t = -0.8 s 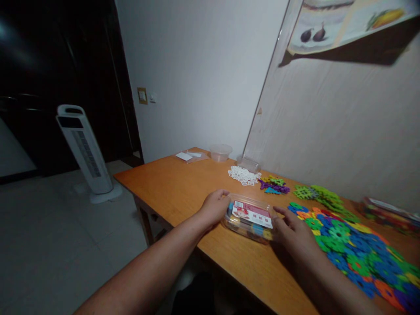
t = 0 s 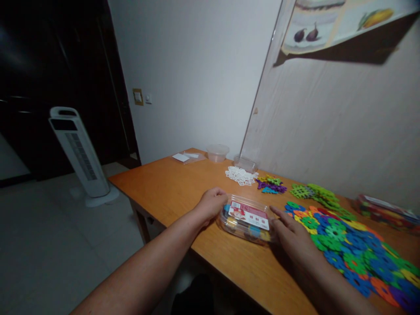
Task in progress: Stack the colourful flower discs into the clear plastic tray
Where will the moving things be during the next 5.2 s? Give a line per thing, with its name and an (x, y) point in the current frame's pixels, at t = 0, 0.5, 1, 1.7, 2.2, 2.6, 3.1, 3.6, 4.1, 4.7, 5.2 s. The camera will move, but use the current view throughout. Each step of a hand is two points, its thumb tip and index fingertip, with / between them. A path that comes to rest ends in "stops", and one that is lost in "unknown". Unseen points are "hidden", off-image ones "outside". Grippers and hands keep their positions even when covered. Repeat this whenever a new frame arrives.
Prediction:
clear plastic lid with red and white label: (247, 214) (247, 216) (247, 215) (248, 214) (248, 214) (249, 218) (271, 213) (271, 209) (255, 215) (249, 218) (250, 219)
right hand: (270, 218)/(269, 208) (270, 218)/(270, 208) (273, 213)/(268, 209) (270, 210)/(268, 213) (269, 212)/(274, 221) (269, 211)/(267, 213) (288, 207)/(291, 219) (290, 207)/(294, 221) (276, 208)/(273, 209) (268, 211)/(267, 209) (269, 213)/(268, 211)

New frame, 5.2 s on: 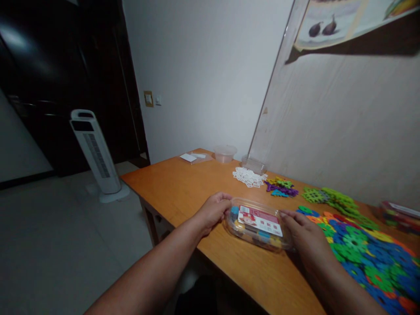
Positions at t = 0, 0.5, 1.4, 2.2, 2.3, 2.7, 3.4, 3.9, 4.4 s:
right hand: (279, 216)/(278, 214) (277, 213)/(277, 212) (280, 216)/(278, 211) (278, 213)/(282, 223) (278, 213)/(280, 222) (278, 213)/(282, 223) (277, 215)/(274, 213) stops

